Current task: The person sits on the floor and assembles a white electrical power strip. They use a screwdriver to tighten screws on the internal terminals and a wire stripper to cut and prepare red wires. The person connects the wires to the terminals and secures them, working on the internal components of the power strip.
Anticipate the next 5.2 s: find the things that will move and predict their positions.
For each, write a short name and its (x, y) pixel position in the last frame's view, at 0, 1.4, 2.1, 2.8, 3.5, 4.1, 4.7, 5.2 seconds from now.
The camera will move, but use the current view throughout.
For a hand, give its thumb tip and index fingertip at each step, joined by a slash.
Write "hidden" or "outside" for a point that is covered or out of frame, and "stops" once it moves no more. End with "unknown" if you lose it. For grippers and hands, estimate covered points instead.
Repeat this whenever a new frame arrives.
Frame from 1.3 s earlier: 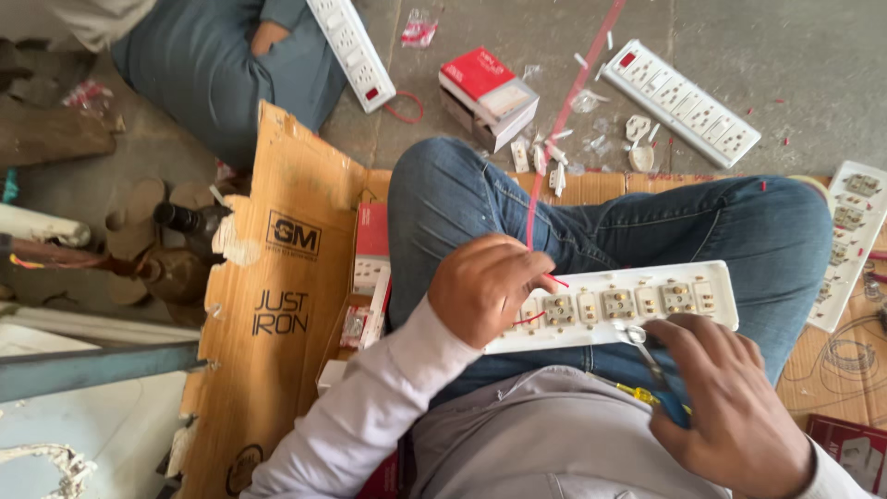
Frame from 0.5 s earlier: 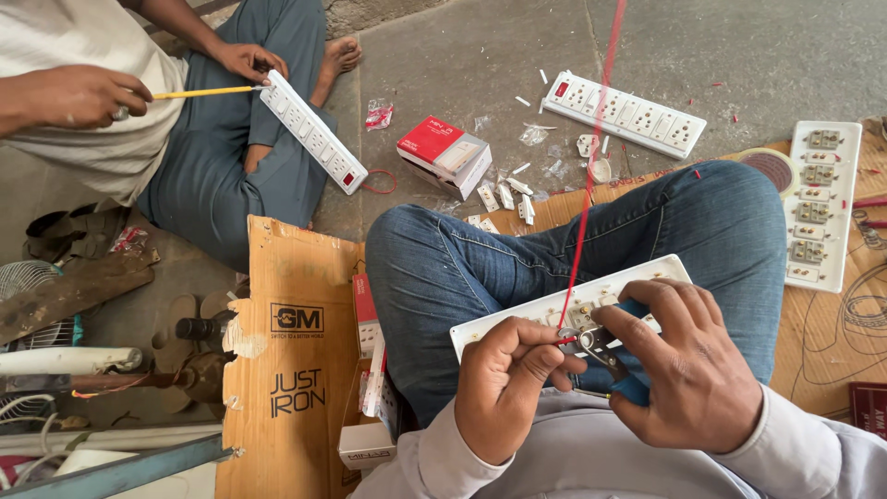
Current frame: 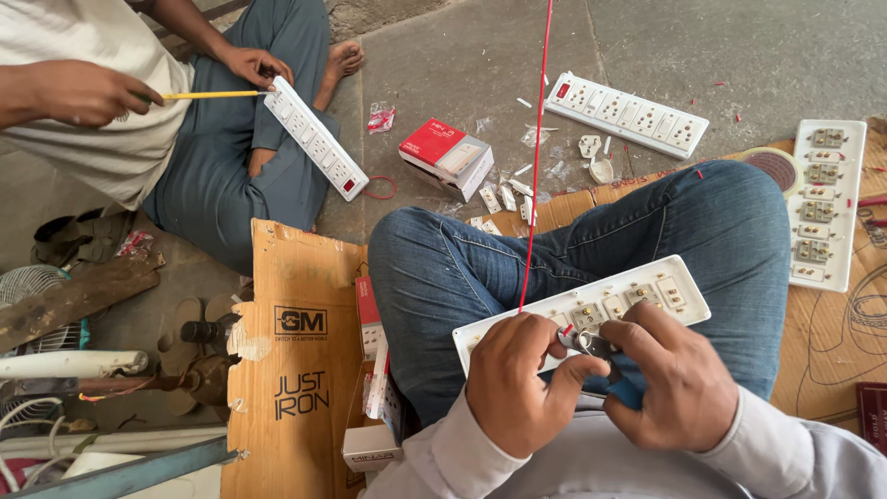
white power strip panel with exposed terminals: (582, 319) (582, 319) (582, 319) (582, 319) (581, 318) (581, 302) (569, 292) (573, 282)
long red wire: (536, 166) (777, 204) (703, 218) (717, 235) (740, 228) (680, 262) (549, 236) (542, 218)
blue-handled wire stripper: (614, 374) (712, 417) stops
small yellow screwdriver: (620, 393) (620, 393) (620, 393) (620, 393) (620, 393) (589, 359) (466, 351) (469, 354)
left hand: (610, 360)/(554, 357) (600, 354)/(591, 345) (578, 389)/(579, 351) (567, 381)/(572, 385) (486, 361)/(478, 344) (488, 351)/(480, 346) stops
right hand: (620, 396)/(605, 332) (619, 352)/(634, 344) (618, 383)/(608, 370) (601, 395)/(601, 394) (659, 376)/(618, 356) (605, 373)/(599, 350) (528, 351)/(499, 338) (518, 364)/(491, 345)

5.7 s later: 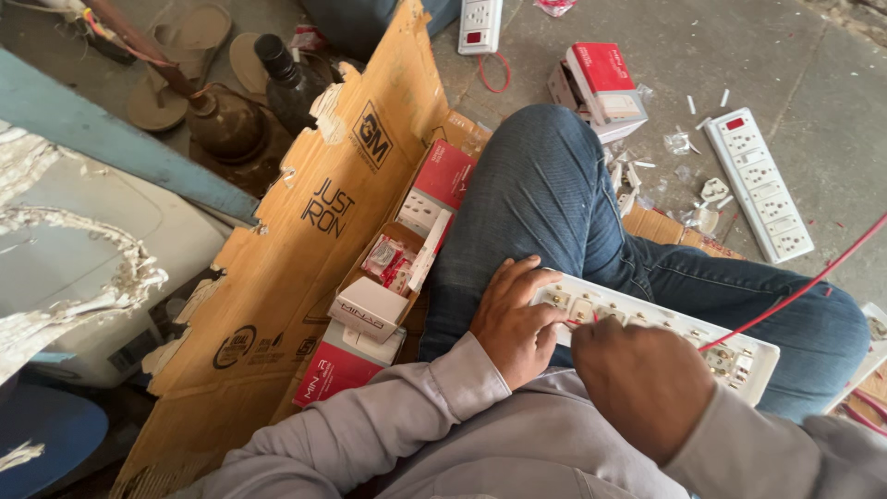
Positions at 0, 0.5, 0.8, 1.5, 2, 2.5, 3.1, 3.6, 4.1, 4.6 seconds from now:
white power strip panel with exposed terminals: (651, 330) (637, 333) (633, 344) (643, 346) (643, 346) (643, 346) (655, 352) stops
long red wire: (790, 298) (845, 264) (886, 395) outside outside outside (810, 339) (783, 332) stops
small yellow screwdriver: (588, 327) (601, 328) (676, 416) (824, 450) outside stops
left hand: (553, 328)/(560, 318) (549, 326)/(555, 313) (568, 324)/(571, 309) (748, 420)/(768, 412) (804, 441)/(817, 424) (807, 418)/(808, 409) (632, 364)/(648, 354) (628, 363)/(637, 353) (626, 360)/(630, 354) (632, 363)/(632, 356)
right hand: (595, 362)/(597, 351) (602, 360)/(593, 338) (651, 437)/(650, 414) (726, 438)/(742, 429) (807, 439)/(812, 428) (793, 451)/(775, 433) (664, 390)/(667, 385) (658, 385)/(658, 376) (659, 382)/(659, 371) (655, 380)/(654, 365)

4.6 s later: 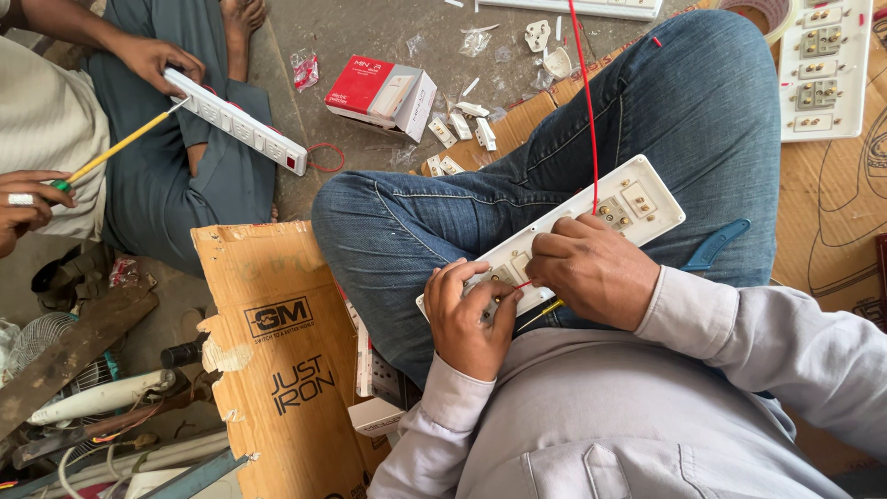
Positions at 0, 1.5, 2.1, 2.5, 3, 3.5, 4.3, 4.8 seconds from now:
white power strip panel with exposed terminals: (550, 247) (529, 243) (525, 234) (522, 235) (517, 237) (515, 249) (538, 261) (538, 261)
long red wire: (593, 139) (500, 97) (471, 96) (475, 85) (452, 85) (458, 96) (590, 38) (568, 66)
blue-handled wire stripper: (704, 254) (704, 254) (704, 254) (704, 254) (704, 254) (704, 254) (704, 254) (760, 282)
small yellow screwdriver: (549, 309) (452, 361) (338, 389) (332, 401) (319, 408) (381, 361) (421, 401) (421, 401)
left hand: (516, 294)/(507, 291) (498, 283)/(491, 266) (501, 278)/(496, 266) (499, 277)/(495, 269) (496, 281)/(497, 273) (489, 286)/(487, 271) (577, 222)/(577, 179) (574, 218)/(576, 191)
right hand: (545, 286)/(534, 276) (597, 310)/(576, 289) (531, 273)/(515, 258) (528, 292)/(523, 275) (536, 295)/(530, 282) (561, 264)/(577, 246) (731, 363)/(687, 247) (750, 326)/(738, 250)

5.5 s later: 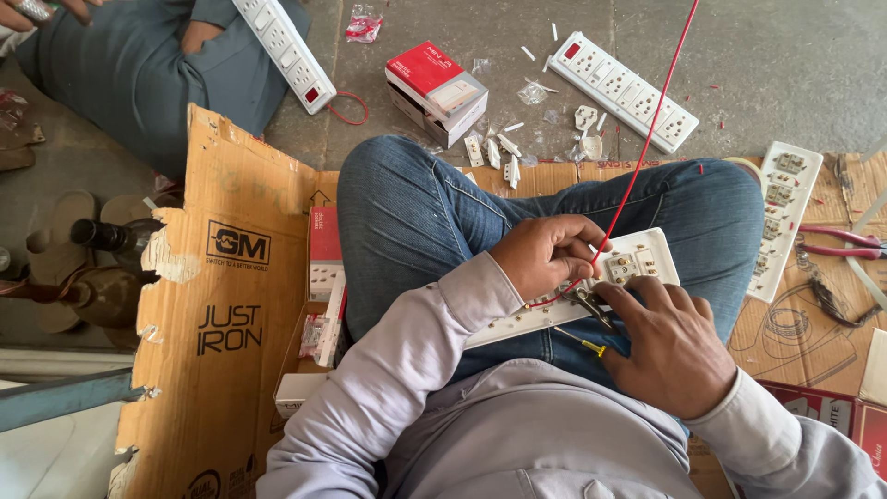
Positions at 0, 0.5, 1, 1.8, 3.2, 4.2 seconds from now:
long red wire: (646, 143) (634, 143) (639, 139) (610, 113) (610, 104) (847, 198)
blue-handled wire stripper: (604, 316) (597, 316) (597, 310) (633, 337) (620, 395) (623, 423)
left hand: (591, 272)/(604, 249) (591, 269)/(599, 248) (589, 264)/(595, 239) (605, 288)/(603, 280) (593, 287)/(577, 308) (645, 331)/(660, 320)
right hand: (610, 353)/(595, 279) (600, 354)/(587, 282) (598, 343)/(593, 295) (633, 360)/(639, 283) (608, 419)/(610, 345) (663, 336)/(702, 342)

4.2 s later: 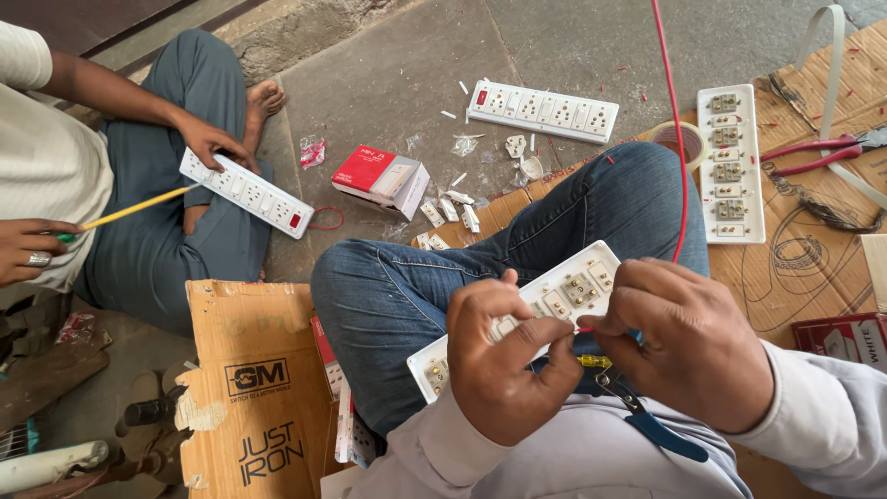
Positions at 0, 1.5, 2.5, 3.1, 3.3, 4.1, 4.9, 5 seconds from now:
long red wire: (682, 159) (697, 177) (631, 189) (637, 192) (630, 190) (527, 186) (540, 170) (530, 173)
small yellow screwdriver: (592, 362) (592, 362) (592, 362) (592, 362) (592, 362) (592, 362) (610, 345) (606, 340)
left hand: (566, 338)/(565, 328) (557, 343)/(560, 334) (554, 327)/(549, 311) (556, 325)/(548, 314) (550, 323)/(554, 316) (547, 324)/(546, 310) (531, 328)/(541, 300) (530, 325)/(540, 300)
right hand: (591, 335)/(620, 331) (634, 349)/(599, 324) (594, 327)/(586, 316) (595, 322)/(582, 313) (600, 325)/(582, 313) (628, 331)/(612, 314) (672, 380)/(616, 354) (680, 389)/(614, 348)

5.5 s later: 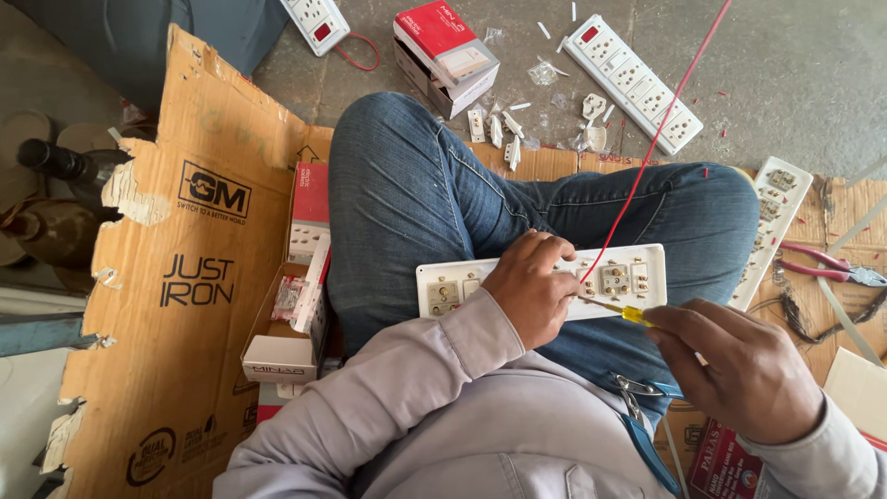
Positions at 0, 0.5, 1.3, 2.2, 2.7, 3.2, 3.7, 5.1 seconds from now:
white power strip panel with exposed terminals: (542, 286) (542, 285) (543, 283) (593, 298) stops
long red wire: (651, 146) (651, 145) (669, 128) (701, 147) (690, 148) (662, 137) (655, 136) (675, 90)
blue-handled wire stripper: (638, 423) (638, 423) (638, 423) (638, 423) (649, 457) (685, 370) (652, 350) (719, 343)
small yellow screwdriver: (631, 313) (625, 311) (597, 305) (533, 337) stops
left hand: (567, 297)/(577, 291) (567, 295)/(575, 289) (567, 296)/(577, 292) (615, 272)/(636, 268) (620, 274)/(627, 277) (623, 277)/(628, 275) (620, 279)/(627, 276) (648, 295)/(652, 287)
right hand: (657, 340)/(655, 319) (644, 335)/(642, 315) (619, 340)/(612, 320) (628, 468)/(641, 363) outside/(622, 415) (652, 414)/(656, 333) (631, 390)/(635, 312) (650, 359)/(687, 278)

